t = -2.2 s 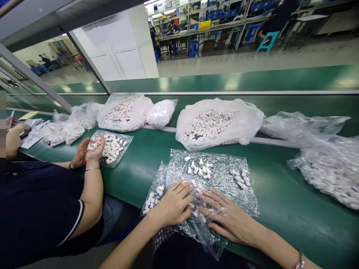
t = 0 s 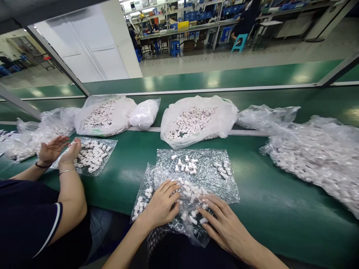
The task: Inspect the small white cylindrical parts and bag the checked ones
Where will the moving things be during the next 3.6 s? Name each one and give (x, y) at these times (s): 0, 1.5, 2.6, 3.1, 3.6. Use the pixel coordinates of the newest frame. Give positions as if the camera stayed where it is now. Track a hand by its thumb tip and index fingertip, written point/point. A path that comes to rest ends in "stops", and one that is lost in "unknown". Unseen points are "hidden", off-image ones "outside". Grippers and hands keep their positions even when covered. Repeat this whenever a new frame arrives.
pile of small white cylindrical parts: (194, 200) (195, 203) (190, 202) (190, 204) (193, 207)
right hand: (204, 221)/(196, 209) (204, 214)/(198, 205) (191, 203)/(186, 191) (190, 199)/(187, 186) (200, 204)/(195, 192)

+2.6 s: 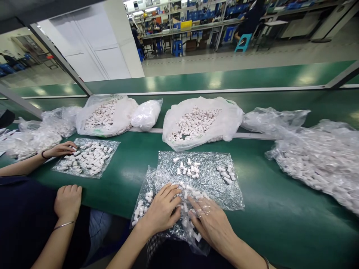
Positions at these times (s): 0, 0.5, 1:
right hand: (193, 209)/(188, 196) (192, 204)/(189, 191) (202, 211)/(198, 198)

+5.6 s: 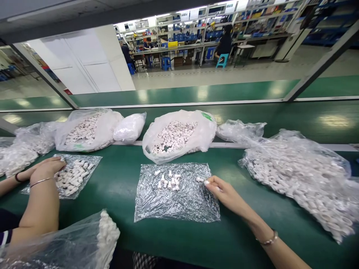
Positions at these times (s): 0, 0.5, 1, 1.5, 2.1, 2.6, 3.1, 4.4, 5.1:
small clear plastic bag of white parts: hidden hidden (92, 220) (85, 207) (104, 225) (105, 220) (105, 221) (121, 202) (117, 203)
small cluster of white cylindrical parts: (204, 181) (196, 178) hidden hidden hidden hidden hidden hidden hidden
small bunch of white cylindrical parts: (175, 182) (175, 182) (175, 182) (175, 182) (175, 182) (190, 172) (189, 174) hidden hidden
right hand: (208, 183)/(210, 188) (195, 178)/(199, 179) unknown

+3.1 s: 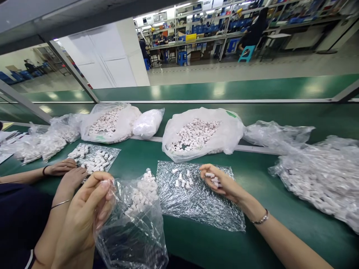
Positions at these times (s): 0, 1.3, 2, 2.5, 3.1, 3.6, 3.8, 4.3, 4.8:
small clear plastic bag of white parts: (135, 218) (149, 201) (145, 201) (139, 201) (138, 201) (138, 202) (138, 203) (139, 203) (130, 204)
small bunch of white cylindrical parts: (182, 180) (182, 180) (182, 180) (182, 180) (191, 176) (198, 173) (183, 179) (179, 171) (194, 156)
left hand: (115, 177)/(112, 182) (140, 179)/(142, 182) (137, 181)/(136, 189) (118, 181)/(117, 185) (116, 182)/(116, 184) (117, 181)/(117, 185) (118, 183)/(118, 186) (119, 181)/(120, 186) (123, 177)/(125, 184)
right hand: (207, 169)/(198, 173) (187, 172)/(180, 174) (189, 180)/(189, 179) (189, 176)/(188, 180) (186, 173)/(187, 179) (193, 163)/(187, 172) (176, 181)/(180, 182) (180, 173)/(178, 170) (179, 162)/(176, 156)

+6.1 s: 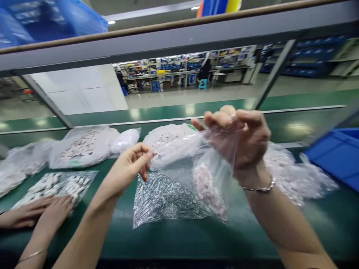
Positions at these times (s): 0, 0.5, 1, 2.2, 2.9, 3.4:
small clear plastic bag of white parts: (202, 168) (231, 201) (238, 182) (246, 183) (240, 183) (236, 184)
left hand: (156, 152)/(153, 155) (230, 183)/(225, 155) (235, 179)/(236, 179) (248, 171)/(243, 170) (240, 166)/(236, 168) (236, 170)/(231, 170)
right hand: (235, 105)/(225, 127) (227, 169)/(216, 171) (248, 164)/(230, 157) (261, 170)/(246, 173) (250, 173)/(243, 174) (247, 175)/(233, 170)

